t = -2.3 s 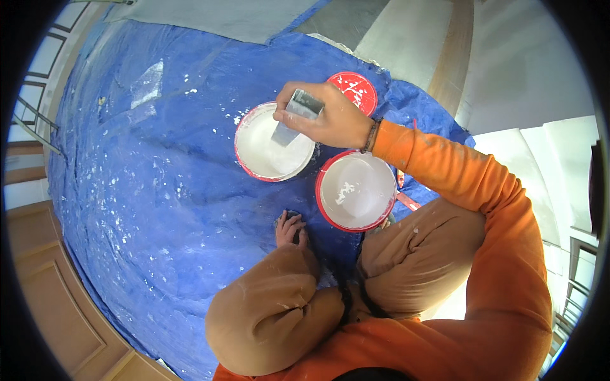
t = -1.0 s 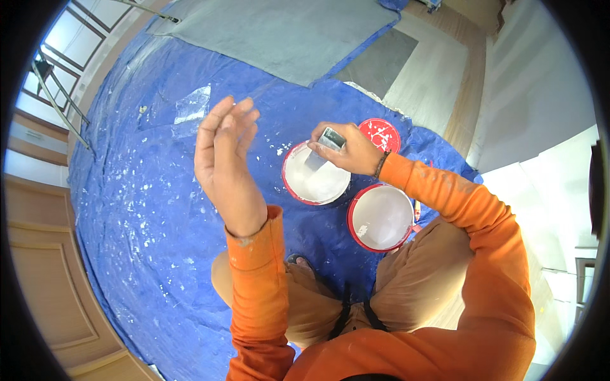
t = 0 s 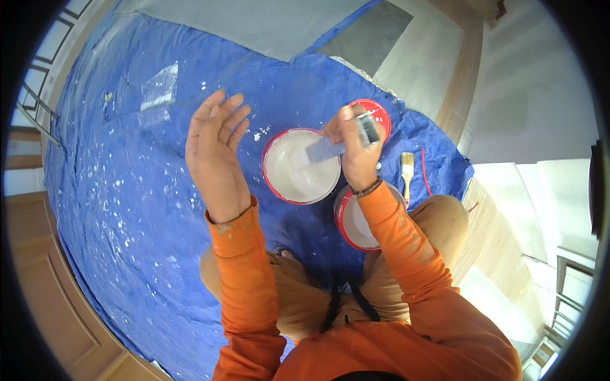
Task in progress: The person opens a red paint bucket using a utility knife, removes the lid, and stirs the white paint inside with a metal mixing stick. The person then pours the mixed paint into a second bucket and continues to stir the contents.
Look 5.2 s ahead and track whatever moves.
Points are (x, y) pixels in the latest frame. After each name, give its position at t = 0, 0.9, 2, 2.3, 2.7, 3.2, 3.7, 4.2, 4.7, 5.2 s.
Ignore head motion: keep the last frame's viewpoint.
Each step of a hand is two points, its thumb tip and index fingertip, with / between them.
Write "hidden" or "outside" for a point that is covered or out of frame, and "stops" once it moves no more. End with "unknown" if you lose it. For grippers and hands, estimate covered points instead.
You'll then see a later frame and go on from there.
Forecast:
rectangular metal mixing stick: (341, 142) (307, 167) (308, 164) (306, 140) (291, 157) (292, 151) (304, 146) (313, 146) (307, 151) (307, 149)
left hand: (204, 111)/(219, 93) (329, 144)/(334, 126) (432, 218)/(429, 212) (433, 218)/(432, 213) (431, 218)/(426, 211) (429, 218)/(431, 211) (430, 233)/(431, 228) (430, 235)/(424, 229) (429, 237)/(425, 232) (430, 232)/(430, 216)
right hand: (325, 120)/(323, 134) (342, 142)/(336, 153) (305, 131)/(310, 144) (307, 113)/(306, 119) (287, 125)/(292, 136) (287, 119)/(292, 132) (299, 113)/(305, 126) (299, 113)/(306, 124) (298, 113)/(301, 126) (305, 117)/(305, 125)

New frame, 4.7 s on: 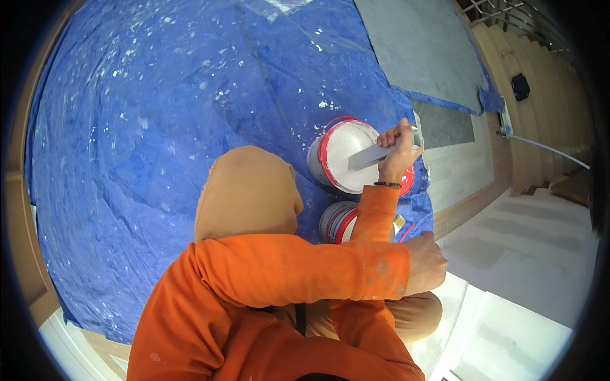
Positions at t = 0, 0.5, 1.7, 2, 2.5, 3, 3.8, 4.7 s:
rectangular metal mixing stick: (381, 150) (385, 149) (386, 152) (384, 153) (393, 155) (387, 156) (387, 159) (431, 174)
left hand: (420, 278)/(418, 273) (424, 274)/(428, 264) (410, 274)/(418, 266) (411, 273)/(417, 265) (412, 274)/(416, 267) (412, 273)/(415, 264) (409, 274)/(415, 262) (428, 295)/(423, 295)
right hand: (404, 123)/(398, 132) (407, 130)/(402, 134) (408, 138)/(399, 144) (400, 134)/(394, 138) (410, 140)/(404, 142) (409, 136)/(403, 141) (407, 135)/(402, 142) (507, 199)/(495, 198)

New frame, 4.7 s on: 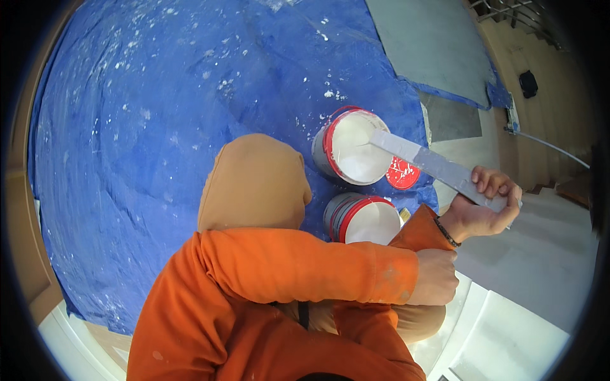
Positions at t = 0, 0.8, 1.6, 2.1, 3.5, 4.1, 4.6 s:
rectangular metal mixing stick: (437, 166) (439, 169) (440, 168) (408, 143) (392, 141) (395, 134) (387, 138)
left hand: (431, 291)/(426, 290) (428, 291)/(424, 290) (427, 287)/(423, 287) (429, 289)/(425, 285) (427, 298)/(423, 291) (421, 291)/(420, 286) (417, 287)/(417, 283)
right hand: (515, 195)/(503, 193) (518, 198)/(507, 197) (510, 187)/(497, 187) (424, 110)/(423, 113) (391, 138)/(392, 130) (386, 136)/(387, 128) (376, 145)/(377, 138)

